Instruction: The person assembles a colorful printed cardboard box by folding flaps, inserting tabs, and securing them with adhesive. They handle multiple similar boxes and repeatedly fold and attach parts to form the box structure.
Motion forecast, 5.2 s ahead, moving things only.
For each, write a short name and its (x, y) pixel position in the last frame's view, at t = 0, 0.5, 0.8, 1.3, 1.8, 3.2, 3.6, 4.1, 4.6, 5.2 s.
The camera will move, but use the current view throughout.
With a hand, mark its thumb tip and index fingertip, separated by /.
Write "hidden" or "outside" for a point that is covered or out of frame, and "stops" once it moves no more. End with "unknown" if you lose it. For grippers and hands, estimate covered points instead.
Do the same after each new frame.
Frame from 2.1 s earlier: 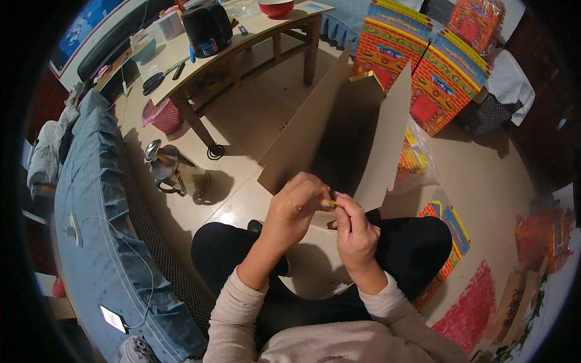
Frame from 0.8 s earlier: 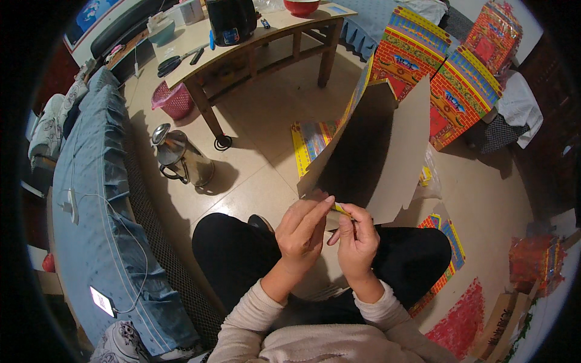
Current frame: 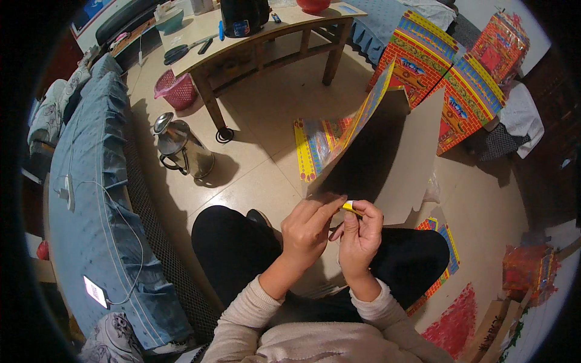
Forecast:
colorful printed cardboard box: (374, 152) (373, 151) (370, 148) (361, 153) (355, 149) (324, 153) (329, 145) (326, 145) (308, 141) (325, 157)
left hand: (330, 213)/(340, 197) (322, 211)/(329, 203) (318, 210)/(326, 205) (317, 211)/(326, 205) (309, 208)/(318, 203) (246, 143)/(258, 141) (265, 166)/(268, 158) (277, 176)/(274, 168) (286, 177)/(277, 160) (293, 192)/(288, 182)
right hand: (348, 214)/(354, 203) (344, 213)/(346, 199) (339, 213)/(344, 202) (335, 214)/(341, 207) (339, 220)/(342, 207) (383, 164)/(391, 159) (398, 164)/(402, 160) (313, 181)/(315, 167) (296, 176)/(295, 167) (289, 184)/(287, 165)

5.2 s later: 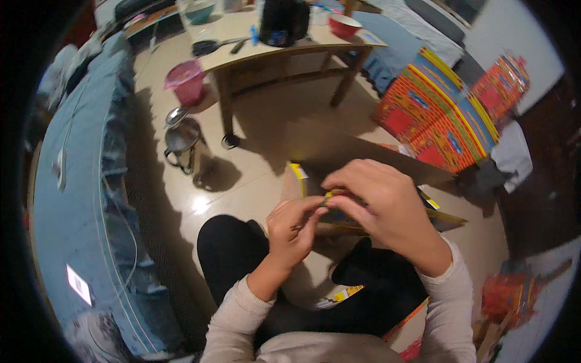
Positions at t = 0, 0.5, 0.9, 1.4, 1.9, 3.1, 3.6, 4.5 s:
colorful printed cardboard box: (363, 181) (382, 184) (387, 186) (388, 190) (404, 193) (419, 197) (388, 198) (365, 189)
left hand: (321, 209)/(320, 199) (296, 207)/(292, 200) (287, 200)/(285, 197) (298, 197)/(283, 180) (431, 222)/(440, 208) (443, 223)/(446, 215) (444, 226)/(446, 222) (303, 196)/(297, 185)
right hand: (335, 202)/(336, 186) (318, 207)/(321, 198) (328, 202)/(329, 194) (436, 213)/(436, 209) (419, 222)/(428, 212) (426, 225)/(429, 219) (416, 225)/(418, 220) (425, 217)/(422, 216)

